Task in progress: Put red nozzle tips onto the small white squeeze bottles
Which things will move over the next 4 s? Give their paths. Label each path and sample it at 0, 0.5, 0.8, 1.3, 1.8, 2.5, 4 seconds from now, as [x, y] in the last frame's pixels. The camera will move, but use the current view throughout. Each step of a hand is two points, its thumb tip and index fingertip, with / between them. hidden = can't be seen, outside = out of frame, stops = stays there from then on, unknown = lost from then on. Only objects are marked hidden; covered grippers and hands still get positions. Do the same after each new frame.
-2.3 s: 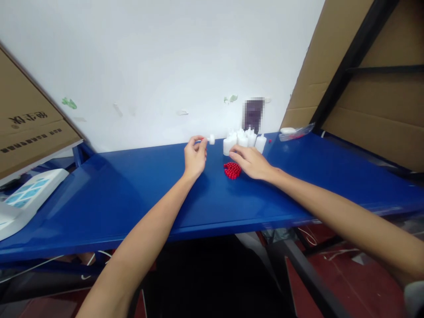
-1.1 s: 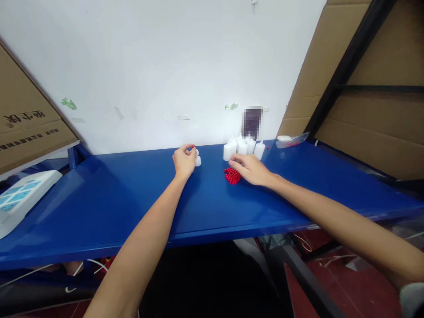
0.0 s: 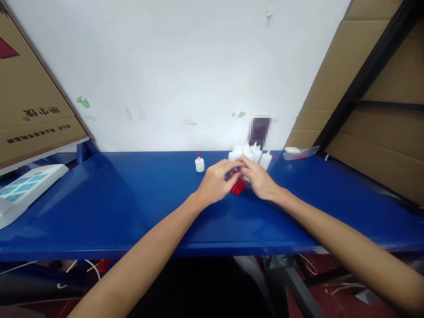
small white squeeze bottle: [244, 174] hidden hidden hidden hidden hidden [200, 159]
left hand: [239, 173]/[245, 166] [237, 178]/[246, 175] [240, 178]/[245, 177] [239, 177]/[243, 177] [242, 184]/[241, 187] [240, 182]/[243, 180] [227, 178]/[231, 176]
right hand: [241, 168]/[235, 168] [239, 176]/[233, 172] [239, 176]/[234, 177] [241, 176]/[235, 173] [242, 182]/[239, 184] [240, 179]/[234, 180] [245, 166]/[237, 163]

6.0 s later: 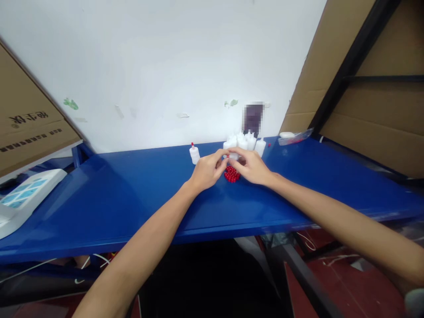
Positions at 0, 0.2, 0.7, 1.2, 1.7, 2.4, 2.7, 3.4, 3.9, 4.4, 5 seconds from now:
small white squeeze bottle: [233, 157] [234, 157] [233, 160] [230, 160] [194, 142] [191, 145] [191, 145] [187, 144] [192, 147] stops
small white squeeze bottle: [260, 148] [260, 148] [260, 148] [260, 148] [259, 148] [259, 149] [257, 152] [251, 157] [246, 158] stops
red nozzle tip: [227, 156] [228, 158] [215, 150] [203, 143] [192, 137] [189, 138] stops
left hand: [226, 161]/[230, 156] [226, 161]/[231, 156] [227, 165]/[234, 160] [230, 167]/[235, 153] [200, 141]/[195, 136] [195, 144]/[192, 137] [195, 144]/[192, 138] [192, 145]/[188, 135] [221, 166]/[222, 169] [225, 174]/[229, 174] [226, 179]/[230, 176]
right hand: [230, 161]/[224, 154] [229, 160]/[224, 154] [227, 161]/[225, 161] [228, 157]/[221, 160] [243, 140]/[247, 139] [261, 136]/[261, 139] [255, 143]/[263, 154] [245, 151]/[245, 156] [241, 160]/[238, 163] stops

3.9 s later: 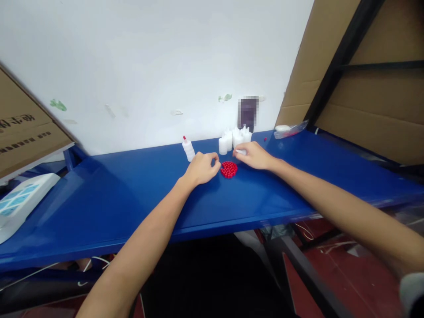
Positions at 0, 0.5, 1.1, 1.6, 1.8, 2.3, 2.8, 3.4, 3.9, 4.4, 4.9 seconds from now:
red nozzle tip: hidden hidden hidden hidden [223, 170] [217, 169] [214, 167] stops
left hand: [217, 163]/[219, 166] [221, 171]/[225, 170] [222, 175]/[226, 172] [222, 173]/[226, 174] [222, 173]/[226, 174] [218, 170]/[221, 171] [216, 170]/[218, 169] [219, 169]/[217, 162] [222, 171]/[212, 170] stops

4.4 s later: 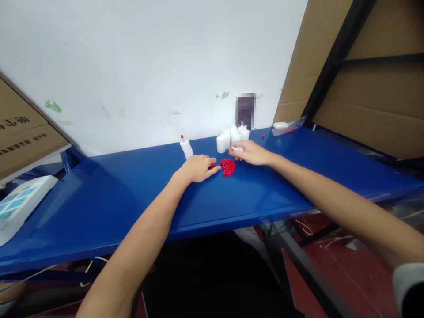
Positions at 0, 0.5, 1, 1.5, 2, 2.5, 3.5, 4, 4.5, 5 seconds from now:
small white squeeze bottle: [238, 150] [238, 150] [238, 150] [238, 150] [238, 150] [238, 151] [239, 150] [233, 158] [233, 162] [234, 162]
left hand: [221, 168]/[211, 169] [222, 168]/[210, 171] [221, 168]/[209, 171] [220, 168]/[210, 172] [220, 169]/[212, 173] [223, 168]/[212, 173] [221, 165]/[212, 173] [227, 160]/[219, 169] [228, 159]/[217, 171] [230, 166]/[224, 173]
right hand: [231, 153]/[231, 156] [231, 153]/[231, 156] [231, 154]/[231, 157] [231, 154]/[231, 157] [232, 154]/[231, 156] [231, 154]/[231, 157] [232, 152]/[231, 155] [227, 162]/[226, 164] [226, 171]/[227, 166] [225, 163]/[234, 168]

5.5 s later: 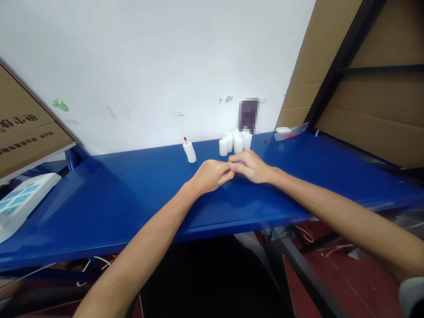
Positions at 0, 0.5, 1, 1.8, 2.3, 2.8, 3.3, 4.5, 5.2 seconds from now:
small white squeeze bottle: [237, 165] [234, 163] [231, 160] hidden hidden hidden [207, 162] stops
red nozzle tip: hidden hidden [224, 158] [206, 157] stops
left hand: [233, 171]/[229, 178] [233, 172]/[228, 177] [229, 160]/[217, 171] [233, 165]/[222, 175] [237, 172]/[228, 173] [236, 170]/[228, 170] [238, 172]/[230, 170] [237, 169]/[228, 169] [235, 167]/[226, 176]
right hand: [227, 166]/[238, 172] [228, 169]/[239, 171] [229, 153]/[237, 168] [233, 150]/[237, 165] [226, 172]/[230, 176] [231, 170]/[233, 173] [232, 169]/[237, 174] [235, 168]/[237, 170] [230, 167]/[235, 171]

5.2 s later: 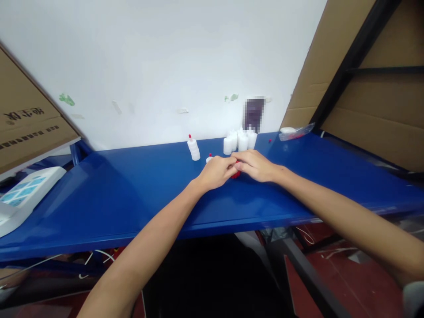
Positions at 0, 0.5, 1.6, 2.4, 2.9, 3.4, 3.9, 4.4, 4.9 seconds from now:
small white squeeze bottle: [239, 163] [238, 158] [207, 155] hidden hidden hidden hidden hidden hidden
small white squeeze bottle: hidden hidden hidden [246, 149] [250, 146] [236, 158] [237, 161] stops
red nozzle tip: hidden [232, 154] [204, 153] hidden hidden hidden hidden hidden hidden
left hand: [239, 166]/[230, 175] [236, 156]/[225, 167] [212, 150]/[209, 162] [211, 139]/[208, 158] [214, 138]/[211, 158] [226, 145]/[215, 160] [229, 146]/[218, 162] [235, 154]/[228, 165] [238, 158]/[228, 171]
right hand: [234, 166]/[238, 169] [235, 160]/[230, 158] [243, 155]/[238, 156] [240, 152]/[234, 143] [248, 145]/[249, 153] [227, 162]/[228, 162] [228, 166]/[224, 150] [228, 166]/[221, 158] [233, 169]/[224, 163]

